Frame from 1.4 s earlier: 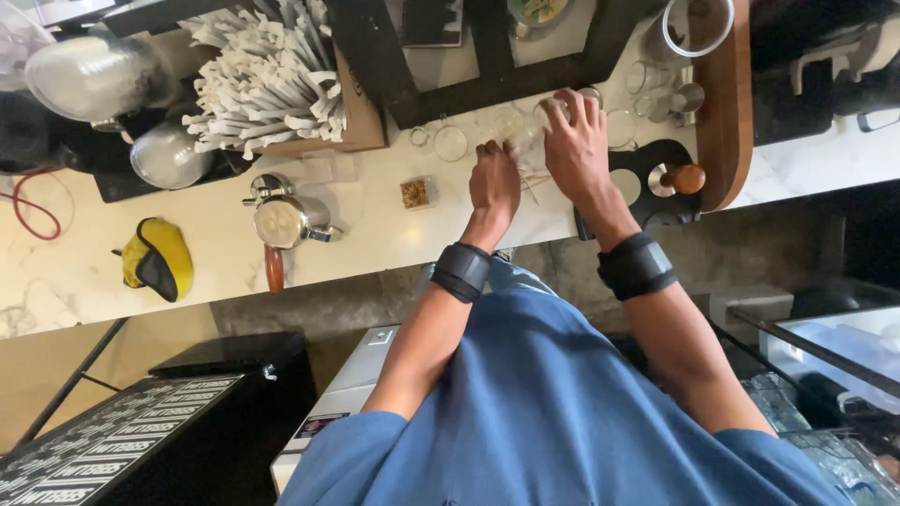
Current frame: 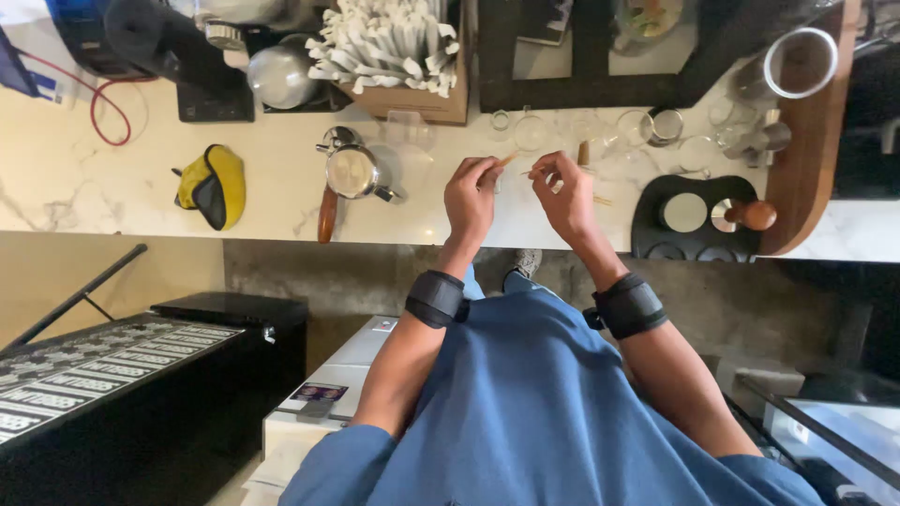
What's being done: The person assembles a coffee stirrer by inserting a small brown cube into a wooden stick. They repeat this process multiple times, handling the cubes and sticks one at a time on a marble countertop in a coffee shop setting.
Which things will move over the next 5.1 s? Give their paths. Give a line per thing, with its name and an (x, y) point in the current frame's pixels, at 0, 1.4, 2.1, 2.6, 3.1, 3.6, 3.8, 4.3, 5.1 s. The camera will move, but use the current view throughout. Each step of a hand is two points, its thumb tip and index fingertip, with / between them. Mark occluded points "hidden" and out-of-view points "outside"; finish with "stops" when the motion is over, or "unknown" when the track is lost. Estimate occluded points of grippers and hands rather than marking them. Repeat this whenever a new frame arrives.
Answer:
left hand: (497, 169)/(495, 162) (479, 195)/(475, 158) (468, 185)/(471, 167) (468, 187)/(469, 176) (469, 181)/(471, 170) (569, 196)/(577, 157) (576, 189)/(581, 146) (571, 178)/(573, 166) (472, 186)/(471, 183)
right hand: (536, 174)/(539, 168) (486, 179)/(481, 169) (480, 184)/(480, 173) (478, 187)/(475, 174) (547, 197)/(549, 183) (594, 201)/(605, 169) (606, 190)/(616, 158) (603, 184)/(604, 176) (511, 173)/(510, 167)

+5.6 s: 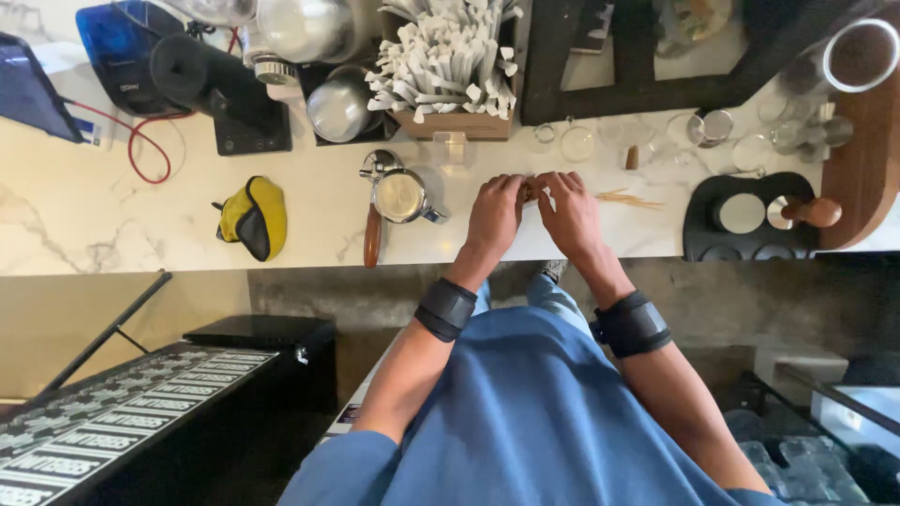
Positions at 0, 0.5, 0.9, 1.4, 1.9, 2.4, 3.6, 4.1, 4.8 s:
small clear square toothpick holder: (530, 190) (528, 194) (524, 195) (523, 190) (526, 193) (570, 197) hidden (567, 207) (576, 209)
left hand: (521, 190)/(527, 180) (515, 200)/(527, 175) (516, 208)/(516, 168) (523, 220)/(528, 180) (531, 218)/(520, 170) (572, 214)/(571, 172) (576, 210)/(579, 201) (569, 209)/(562, 209) (573, 212)/(573, 204)
right hand: (540, 198)/(537, 185) (538, 198)/(531, 189) (525, 212)/(534, 171) (537, 219)/(538, 169) (562, 218)/(565, 168) (619, 205)/(615, 191) (583, 208)/(579, 205) (570, 209)/(571, 201) (583, 201)/(580, 198)

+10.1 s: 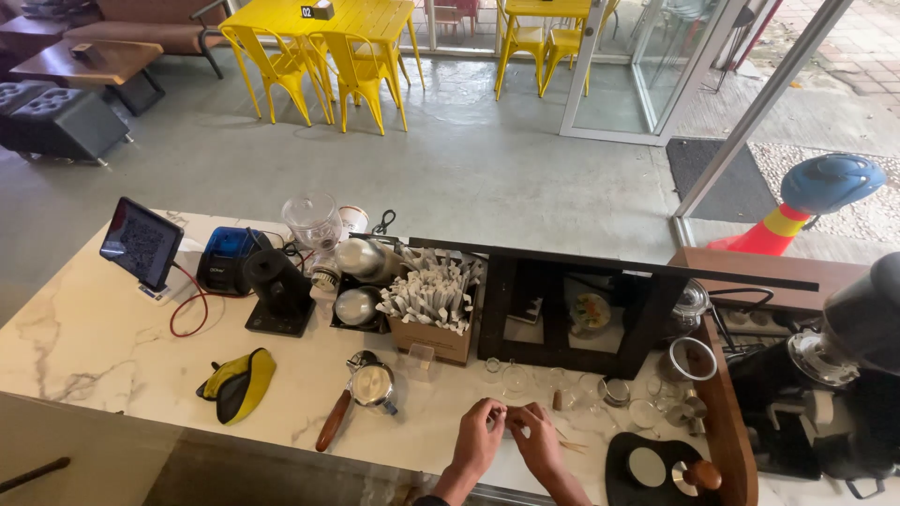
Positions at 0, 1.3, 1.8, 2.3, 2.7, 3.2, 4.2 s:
left hand: (504, 413)/(502, 409) (503, 412)/(501, 410) (509, 430)/(500, 391) (508, 420)/(502, 395) (500, 420)/(496, 389) (498, 418)/(490, 387) (513, 440)/(490, 406)
right hand: (512, 425)/(509, 414) (516, 430)/(504, 397) (517, 438)/(509, 396) (525, 438)/(510, 396) (526, 434)/(526, 413) (491, 472)/(491, 434) (532, 461)/(521, 447)

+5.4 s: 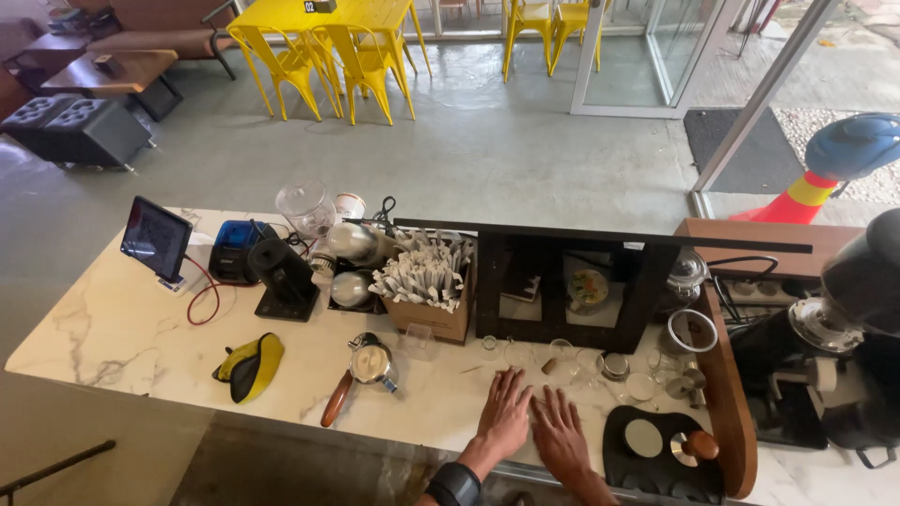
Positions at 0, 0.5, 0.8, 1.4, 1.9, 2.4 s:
bunch of wooden toothpicks: hidden hidden hidden (538, 398) (507, 381) (521, 376)
left hand: (522, 416)/(529, 387) (536, 421)/(547, 404) (537, 426)/(547, 407) (523, 407)/(526, 401) (508, 372)/(505, 369) (490, 372)/(490, 367)
right hand: (538, 428)/(536, 394) (544, 421)/(552, 388) (556, 415)/(553, 403) (562, 401)/(563, 397) (523, 380)/(520, 381) (522, 374)/(521, 371)

